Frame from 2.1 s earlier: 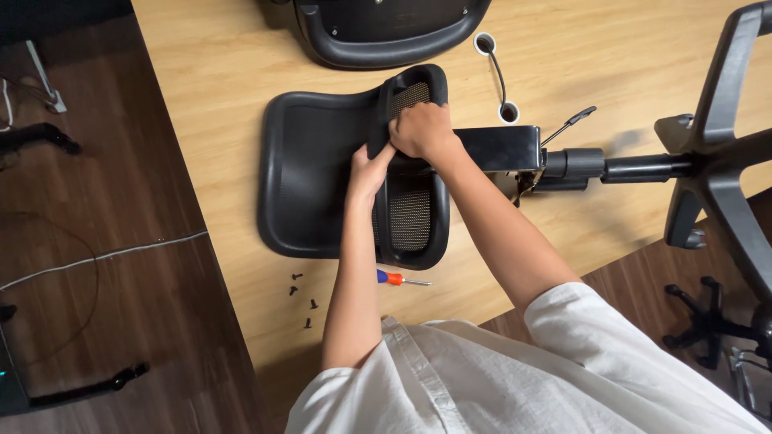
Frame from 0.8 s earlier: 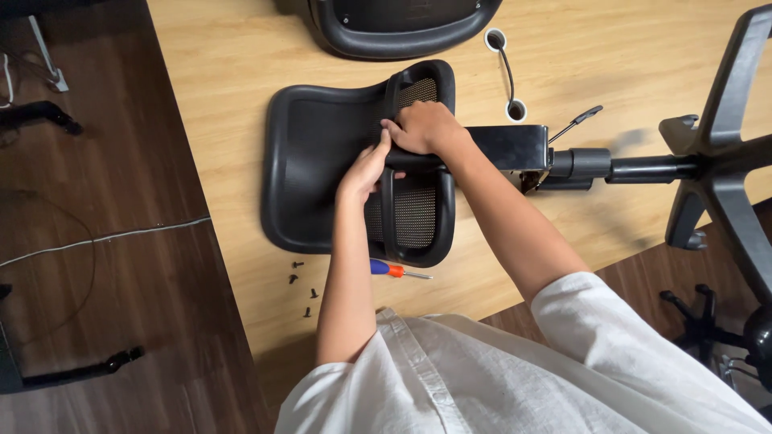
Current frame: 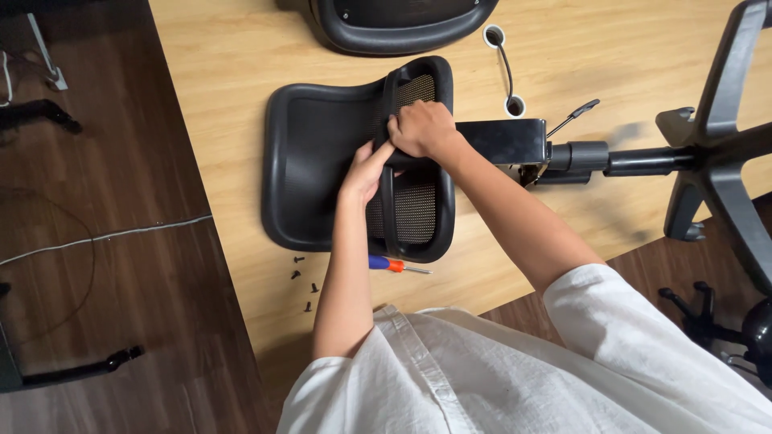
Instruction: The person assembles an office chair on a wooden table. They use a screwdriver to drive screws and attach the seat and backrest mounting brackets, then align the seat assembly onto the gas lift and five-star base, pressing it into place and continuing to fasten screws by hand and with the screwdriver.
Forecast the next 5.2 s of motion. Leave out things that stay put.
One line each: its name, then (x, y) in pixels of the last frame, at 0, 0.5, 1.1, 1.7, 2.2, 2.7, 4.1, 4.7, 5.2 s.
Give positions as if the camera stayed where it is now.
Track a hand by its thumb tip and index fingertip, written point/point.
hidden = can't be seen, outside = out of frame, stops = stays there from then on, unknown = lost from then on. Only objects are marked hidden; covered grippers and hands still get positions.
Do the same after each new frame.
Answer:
black chair frame with mesh backrest, gas lift and wheeled base: (552, 158) (550, 152) (548, 150) (554, 157) (562, 158) (567, 165) (596, 170) (614, 179) (614, 167)
left hand: (393, 137)/(400, 137) (393, 132)/(398, 130) (382, 126)/(395, 129) (390, 135)/(399, 143) (424, 176)/(387, 163) (448, 217)/(382, 184) (496, 231)/(439, 166) (495, 230)/(446, 169) (480, 220)/(424, 159)
right hand: (391, 116)/(413, 133) (388, 116)/(411, 132) (384, 108)/(407, 127) (410, 133)/(414, 123) (469, 161)/(473, 127) (481, 178)/(480, 133) (539, 144)/(541, 103) (591, 153)/(587, 120) (568, 147)/(569, 103)

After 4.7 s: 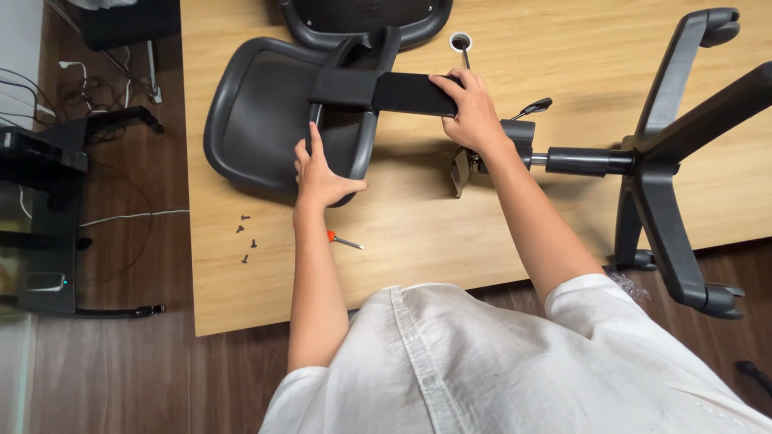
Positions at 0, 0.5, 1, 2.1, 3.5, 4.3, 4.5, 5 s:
black chair frame with mesh backrest, gas lift and wheeled base: (497, 149) (494, 137) (489, 133) (479, 137) (479, 137) (470, 125) (471, 120) (482, 140)
black chair seat with armrests: (367, 14) (367, 14) (367, 14) outside outside stops
left hand: (364, 189)/(307, 121) (357, 182)/(304, 119) (341, 132)/(312, 90) outside (444, 16)/outside (348, 170)/(337, 144) (340, 166)/(333, 155) (341, 149)/(335, 141)
right hand: (450, 114)/(432, 76) (409, 99)/(409, 58) (396, 31)/(396, 15) outside (480, 22)/outside (486, 148)/(488, 75) (501, 129)/(497, 83) (505, 128)/(497, 112)

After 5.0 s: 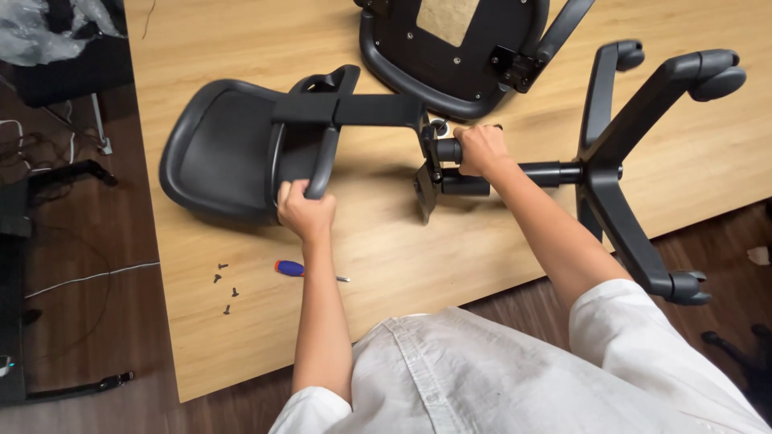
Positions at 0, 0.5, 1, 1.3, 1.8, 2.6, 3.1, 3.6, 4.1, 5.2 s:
black chair frame with mesh backrest, gas lift and wheeled base: (452, 175) (458, 204) (446, 216) (448, 219) (445, 213) (441, 211) (447, 195) (447, 162) (444, 123) (438, 108)
left hand: (315, 195)/(310, 187) (316, 143)/(313, 134) (337, 71)/(338, 58) (346, 69)/(349, 44) (429, 173)/(404, 162) (404, 227)/(403, 227) (405, 199)/(403, 201) (414, 137)/(407, 145) (422, 70)/(411, 77) (408, 83)/(361, 70)
right hand: (473, 162)/(464, 147) (479, 166)/(467, 150) (470, 184)/(465, 167) (472, 187)/(468, 174) (470, 181)/(466, 166) (468, 176)/(464, 169) (460, 172)/(460, 169) (446, 154)/(446, 160) (442, 126)/(441, 133) (477, 149)/(488, 118)

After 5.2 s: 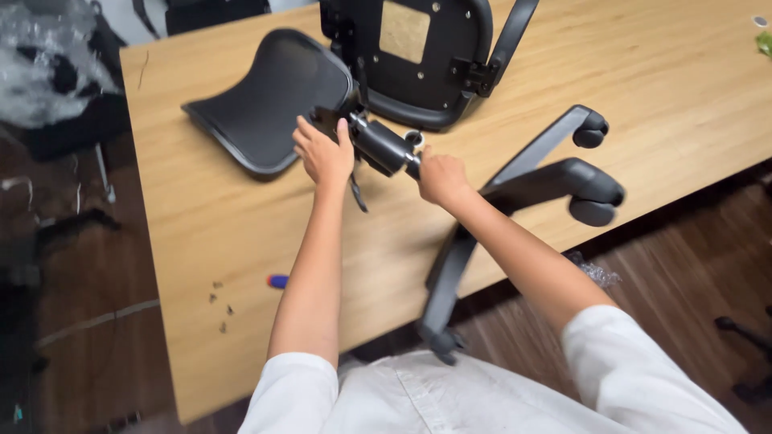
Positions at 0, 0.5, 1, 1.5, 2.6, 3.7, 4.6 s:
black chair frame with mesh backrest, gas lift and wheeled base: (380, 145) (359, 141) (363, 153) (339, 146) (355, 158) stops
black chair seat with armrests: (405, 36) (405, 36) (405, 36) (405, 36) (405, 36) (410, 38) (418, 61)
left hand: (347, 125)/(300, 117) (447, 286)/(419, 272) (413, 299)/(404, 281) (386, 308)/(372, 286) (391, 147)/(386, 140) (386, 122)/(374, 113) (425, 44)/outside
right hand: (424, 179)/(431, 149) (402, 181)/(405, 139) (399, 222)/(396, 187) (483, 364)/(454, 349) (436, 161)/(433, 146) (445, 20)/outside (456, 48)/(479, 22)

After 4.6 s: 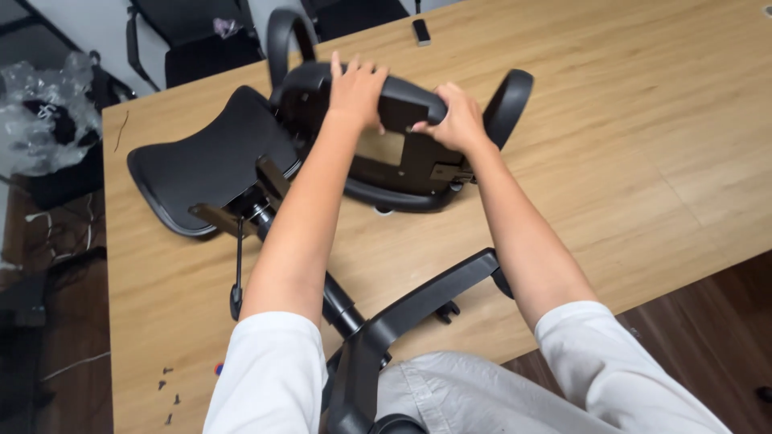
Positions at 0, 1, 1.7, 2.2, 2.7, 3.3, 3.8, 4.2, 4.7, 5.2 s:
black chair seat with armrests: (380, 139) (347, 142) (269, 163) (198, 182) (191, 174) (192, 213) (230, 217) (208, 217) (193, 160) (194, 158)
left hand: (380, 127)/(386, 60) (313, 147)/(273, 89) (229, 221)/(185, 184) (150, 215)/(141, 207) (162, 217)/(126, 195) (192, 177)/(136, 150) (171, 226)/(105, 209) (146, 231)/(79, 214) (128, 198)/(75, 177) (208, 210)/(186, 213)
right hand: (414, 130)/(436, 101) (343, 112)/(328, 75) (211, 215)/(192, 206) (134, 266)/(113, 261) (283, 151)/(264, 69) (293, 144)/(228, 66) (322, 132)/(270, 95) (284, 144)/(228, 108) (285, 146)/(241, 132) (273, 172)/(255, 127)

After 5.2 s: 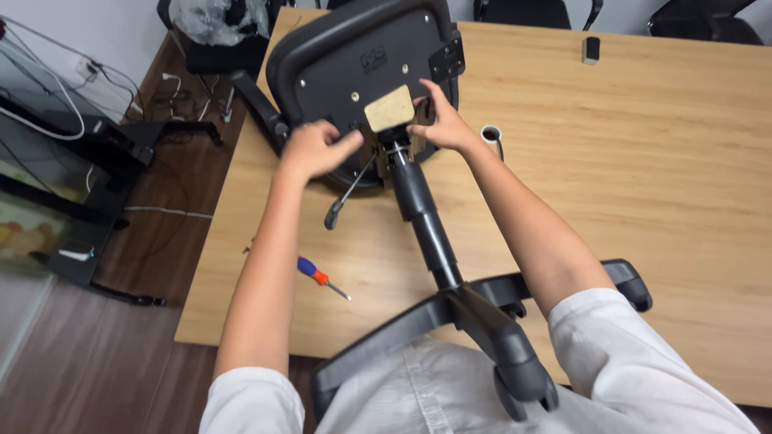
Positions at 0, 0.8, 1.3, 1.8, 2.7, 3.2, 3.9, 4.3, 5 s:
black chair frame with mesh backrest, gas lift and wheeled base: (413, 190) (393, 196) (393, 198) (383, 184) (385, 163) (406, 169) (427, 148) (417, 155) (420, 187)
black chair seat with armrests: (368, 90) (353, 124) (353, 124) (353, 124) (356, 73) (369, 86) (355, 76) (357, 86) (349, 108)
left hand: (357, 139)/(332, 135) (343, 362)/(344, 334) (322, 352)/(338, 319) (310, 324)/(323, 296) (280, 115)/(257, 75) (304, 88)/(302, 60) (293, 88)/(290, 60) (300, 94)/(273, 71) (334, 131)/(331, 108)
right hand: (412, 132)/(416, 85) (458, 260)/(473, 275) (456, 277)/(474, 281) (440, 256)/(454, 261) (369, 215)/(415, 169) (410, 250)/(437, 211) (455, 222)/(452, 191) (449, 219)/(457, 190) (540, 221)/(533, 201)

